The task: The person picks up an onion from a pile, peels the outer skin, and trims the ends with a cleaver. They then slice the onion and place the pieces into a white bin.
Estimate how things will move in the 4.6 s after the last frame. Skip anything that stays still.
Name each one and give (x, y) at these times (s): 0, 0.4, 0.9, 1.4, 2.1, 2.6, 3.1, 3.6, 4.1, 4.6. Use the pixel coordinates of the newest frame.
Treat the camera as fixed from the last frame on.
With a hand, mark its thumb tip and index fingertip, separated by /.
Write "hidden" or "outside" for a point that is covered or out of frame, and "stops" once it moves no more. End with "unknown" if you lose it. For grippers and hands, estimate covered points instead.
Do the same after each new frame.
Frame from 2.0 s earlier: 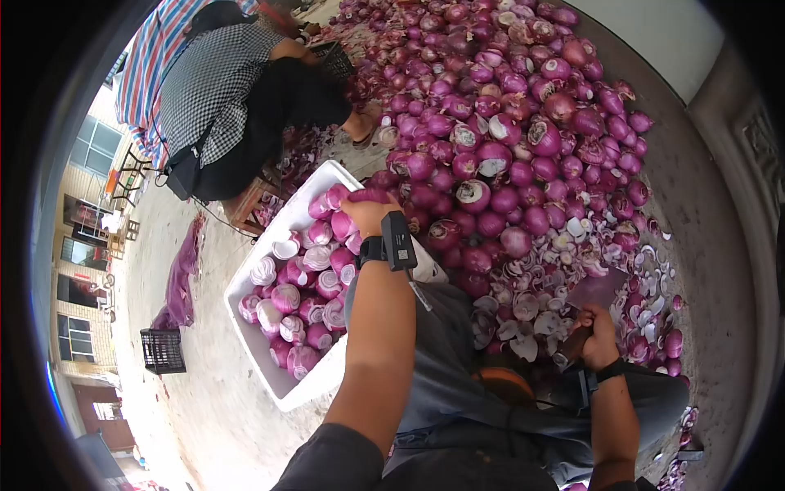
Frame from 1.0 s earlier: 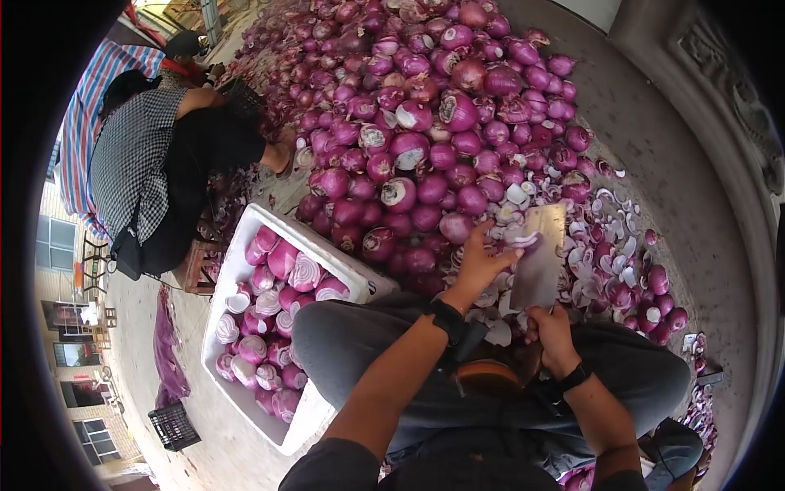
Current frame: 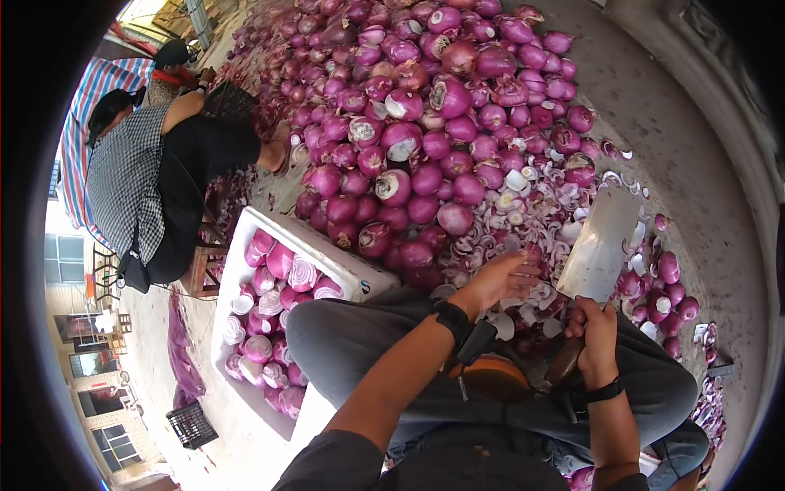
steel cleaver with wooden handle: (600, 243) (569, 238) (562, 239) (606, 210) (574, 180) (451, 322) (451, 330) (497, 283) (568, 215) (538, 197)
medium oblong red onion: (416, 254) (416, 254) (429, 250) (485, 226) (464, 243) (486, 244) (488, 255) (492, 268) (497, 285) (485, 255)
left hand: (524, 256)/(530, 260) (424, 246)/(417, 266) (419, 235)/(423, 244) (465, 207)/(505, 215) (469, 246)/(460, 211) (496, 273)/(484, 218) (498, 284)/(496, 235) (505, 326)/(503, 271) (510, 329)/(512, 255) (482, 254)/(495, 225)
right hand: (579, 297)/(582, 302) (556, 295)/(559, 298) (548, 294)/(552, 297) (577, 283)/(581, 283) (575, 269)/(577, 256) (558, 334)/(548, 298) (550, 328)/(542, 293) (569, 311)/(572, 274) (580, 284)/(585, 280) (564, 281)/(568, 274)

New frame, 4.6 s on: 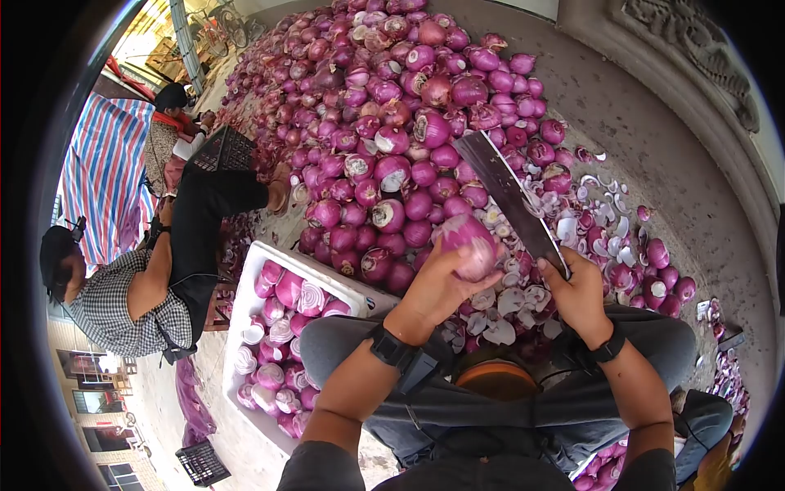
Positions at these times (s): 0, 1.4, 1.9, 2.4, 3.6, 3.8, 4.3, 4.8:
steel cleaver with wooden handle: (509, 196) (437, 310) (444, 326) (518, 235) (562, 184) (559, 178) (582, 195) (642, 187)
medium oblong red onion: (469, 247) (467, 244) (469, 253) (481, 291) (470, 241) (470, 245) (498, 266) (602, 305)
left hand: (465, 243)/(476, 224) (459, 263)/(469, 241) (465, 273)/(476, 246) (462, 303)/(492, 260) (439, 233)/(479, 230) (469, 252)/(470, 227) (502, 252)/(502, 256) (610, 294)/(605, 305)
right hand: (543, 263)/(547, 259) (539, 310)/(521, 272) (538, 311)/(523, 273) (567, 283)/(569, 250) (552, 252)/(554, 260) (551, 245)/(552, 254) (574, 267)/(573, 276) (645, 276)/(635, 266)

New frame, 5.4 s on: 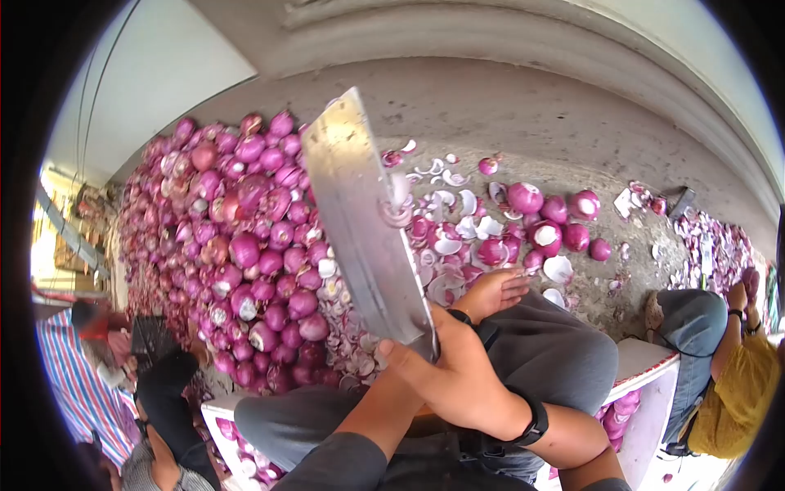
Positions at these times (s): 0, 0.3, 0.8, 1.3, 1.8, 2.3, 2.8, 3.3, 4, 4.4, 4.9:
steel cleaver with wooden handle: (365, 221) (304, 284) (283, 341) (311, 347) (322, 328) (311, 343) (311, 350) (306, 344) (247, 342) (231, 321) (257, 305)
large round red onion: (313, 328) (313, 328) (313, 328) (313, 328) (313, 328) (310, 331) (258, 393) (269, 381) (298, 374) (278, 382) (277, 384)
left hand: (512, 271)/(523, 271) (429, 316)/(436, 315) (311, 363)/(322, 360) (316, 358)/(329, 359) (307, 344)/(317, 345) (312, 347)/(306, 342) (212, 388)/(223, 384) (226, 378)/(249, 367) (257, 370)/(284, 361) (244, 374)/(278, 377) (239, 383)/(269, 376)
right hand: (388, 345)/(389, 314) (336, 374)/(349, 374) (311, 380)/(319, 384) (329, 374)/(334, 374) (339, 362)/(343, 361) (331, 379)/(336, 377) (334, 384)/(340, 384) (329, 388)/(335, 383) (276, 399)/(285, 370) (268, 381)/(278, 366) (291, 365)/(304, 358)

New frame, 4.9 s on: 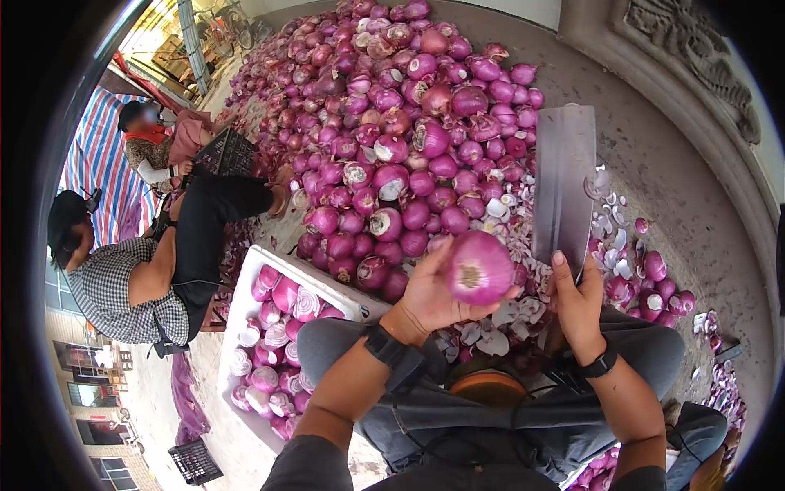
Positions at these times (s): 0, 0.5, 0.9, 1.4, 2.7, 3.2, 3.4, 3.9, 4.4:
steel cleaver with wooden handle: (564, 184) (572, 203) (566, 210) (544, 199) (458, 320) (472, 308) (479, 302) (552, 225) (542, 204)
large round red onion: (478, 268) (488, 264) (472, 269) (475, 267) (468, 259) (469, 254) (469, 252) (476, 286) (464, 264)
left hand: (449, 238)/(503, 253) (493, 285)/(447, 205) (451, 250)/(481, 245) (473, 274)/(475, 234) (479, 283)/(466, 236) (476, 272)/(460, 236) (474, 275)/(461, 240) (492, 328)/(477, 250) (452, 256)/(465, 235)
right hand: (557, 255)/(556, 258) (563, 261)/(563, 265) (559, 271)/(559, 273) (558, 280)/(562, 264) (545, 321)/(537, 283) (551, 308)/(544, 271) (554, 304)/(547, 268) (571, 276)/(578, 277) (556, 270)/(561, 271)

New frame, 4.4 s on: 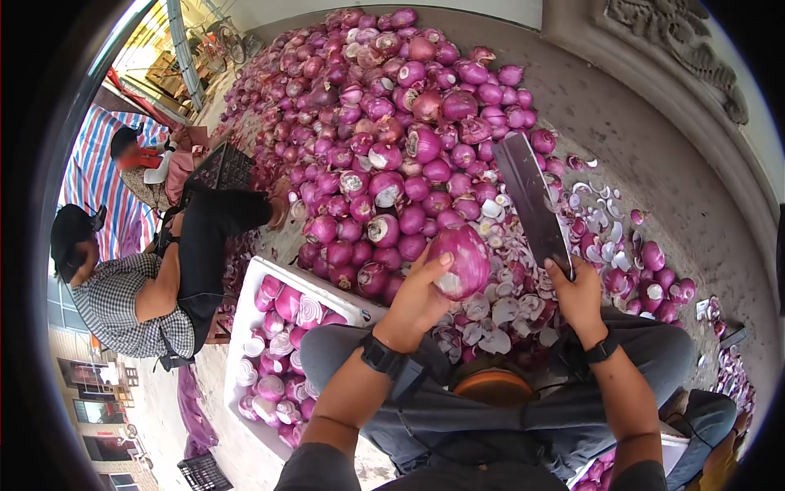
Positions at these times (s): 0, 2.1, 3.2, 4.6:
steel cleaver with wooden handle: (532, 200) (456, 288) (451, 323) (511, 287)
large round red onion: (459, 263) (456, 239) (463, 254) (461, 263)
left hand: (445, 254)/(458, 234) (449, 290)/(447, 270) (442, 295)/(457, 289) (457, 284)/(467, 249)
right hand: (549, 264)/(555, 265) (541, 302)/(536, 268) (529, 309)/(525, 272) (565, 304)/(569, 274)

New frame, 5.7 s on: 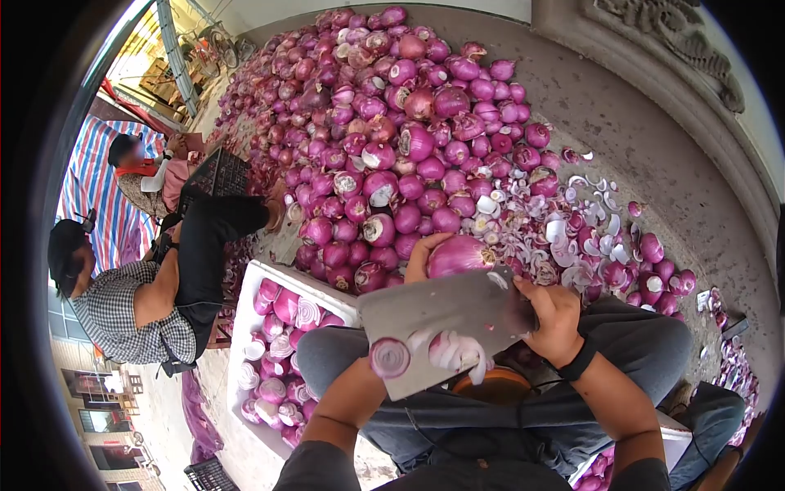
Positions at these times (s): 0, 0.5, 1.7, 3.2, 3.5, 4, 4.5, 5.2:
steel cleaver with wooden handle: (444, 329) (548, 231) (421, 337) (533, 202) (518, 194) (500, 194) (447, 262) (547, 186)
large round red onion: (460, 260) (468, 286) (454, 261) (463, 278) (459, 282) (456, 290) (454, 278) (451, 263)
left hand: (470, 277)/(445, 233) (477, 324)/(466, 247) (462, 306)/(456, 245) (463, 300)/(472, 251) (459, 309)/(462, 245) (457, 329)/(463, 250) (437, 259)/(450, 245) (448, 267)/(442, 239)
right hand: (518, 314)/(519, 279) (557, 287)/(564, 274) (513, 324)/(505, 287) (539, 273)/(544, 270) (523, 270)/(527, 265) (511, 268)/(516, 265) (526, 296)/(519, 265) (534, 260)/(536, 257)

